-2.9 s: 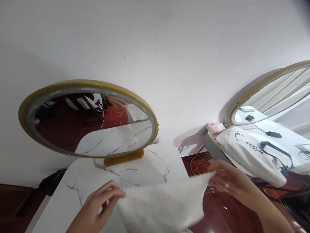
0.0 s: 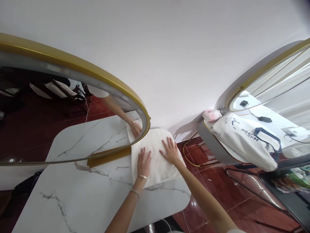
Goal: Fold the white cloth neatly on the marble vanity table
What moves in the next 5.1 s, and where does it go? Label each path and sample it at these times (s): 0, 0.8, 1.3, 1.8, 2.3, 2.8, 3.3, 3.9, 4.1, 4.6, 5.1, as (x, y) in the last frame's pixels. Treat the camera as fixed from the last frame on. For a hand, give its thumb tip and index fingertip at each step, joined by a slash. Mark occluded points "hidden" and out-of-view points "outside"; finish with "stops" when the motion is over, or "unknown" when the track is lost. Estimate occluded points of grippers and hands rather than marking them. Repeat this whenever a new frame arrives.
white cloth with zigzag edges: (156, 160) (159, 169) (154, 182) (149, 184) (113, 200) (116, 193) (74, 210) (81, 209) (69, 213) (70, 210) (79, 188)
left hand: (149, 158)/(150, 152) (154, 177)/(153, 166) (147, 192)/(146, 180) (138, 159)/(131, 152) (104, 171)/(96, 164) (138, 164)/(138, 153) (107, 175)/(108, 163) (110, 175)/(110, 163) (101, 177)/(101, 165) (77, 182)/(75, 171) (74, 164)/(78, 157)
right hand: (161, 151)/(163, 141) (164, 170)/(168, 157) (160, 183)/(161, 170) (157, 187)/(157, 173) (121, 211)/(121, 188) (128, 209)/(129, 190) outside/(85, 211) outside/(95, 209) outside/(80, 213) (86, 186)/(86, 173) (82, 162)/(93, 153)

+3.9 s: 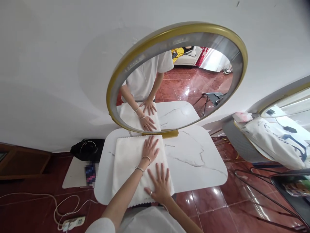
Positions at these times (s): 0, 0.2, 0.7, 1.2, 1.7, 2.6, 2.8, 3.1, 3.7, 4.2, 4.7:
white cloth with zigzag edges: (139, 168) (131, 169) (132, 167) (131, 154) (129, 160) (126, 165) (127, 170) (125, 153) (125, 175) (128, 152) (130, 172)
left hand: (157, 148)/(158, 139) (150, 149)/(151, 139) (131, 148)/(129, 140) (126, 135)/(127, 130) (129, 148)/(127, 140) (112, 172)/(108, 163) (111, 177)/(106, 168) (112, 158)/(110, 150) (130, 191)/(124, 179) (131, 164)/(128, 155) (131, 189)/(130, 176)
right hand: (148, 188)/(151, 170) (137, 189)/(140, 171) (142, 152)/(143, 142) (131, 135)/(137, 130) (134, 146)/(136, 137) (131, 154)/(131, 144) (134, 169)/(132, 157) (131, 150)/(129, 140) (132, 186)/(129, 172) (135, 161)/(133, 152) (138, 187)/(135, 173)

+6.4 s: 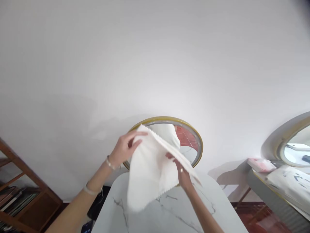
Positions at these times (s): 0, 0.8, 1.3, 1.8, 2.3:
white cloth with zigzag edges: (155, 166) (158, 145) (148, 149) (156, 144) (147, 151)
left hand: (141, 140)/(146, 135) (153, 116)/(154, 118) (125, 139)/(125, 131) (152, 123)/(152, 117) (123, 150)/(122, 146)
right hand: (177, 152)/(167, 147) (159, 136)/(165, 125) (132, 139)/(126, 133) (157, 121)/(162, 115) (124, 147)/(122, 141)

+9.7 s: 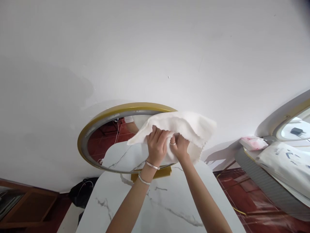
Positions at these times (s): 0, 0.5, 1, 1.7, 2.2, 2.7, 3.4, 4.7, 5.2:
white cloth with zigzag edges: (178, 129) (167, 163) (160, 182) (159, 207) (161, 210) (165, 210) (174, 216) outside (200, 217)
left hand: (164, 136)/(169, 134) (159, 172)/(163, 166) (152, 196)/(157, 188) (136, 211)/(139, 208) (134, 212)/(136, 209) (132, 221)/(132, 219) (127, 219)/(125, 212) (173, 229)/(177, 232) (169, 181)/(171, 173)

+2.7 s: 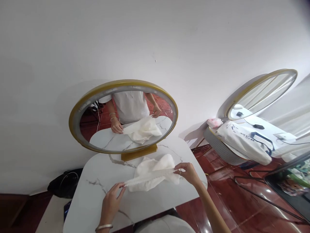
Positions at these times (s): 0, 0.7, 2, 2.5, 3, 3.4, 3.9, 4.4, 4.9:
white cloth with zigzag edges: (153, 173) (161, 165) (199, 193) (178, 176) (176, 176) (171, 162) (173, 169) (173, 157) (178, 164)
left hand: (125, 187)/(125, 187) (125, 173)/(121, 173) (160, 175)/(163, 178) (155, 156)/(156, 150) (163, 154)/(159, 148) (161, 141)/(157, 142) (165, 153)/(162, 146) (168, 143)/(164, 138) (177, 165)/(173, 155)
right hand: (174, 171)/(174, 171) (197, 152)/(196, 152) (220, 156)/(218, 152) (184, 143)/(185, 142) (173, 154)/(172, 146) (168, 141)/(168, 137) (168, 152)/(167, 143) (169, 139)/(169, 137) (180, 158)/(181, 149)

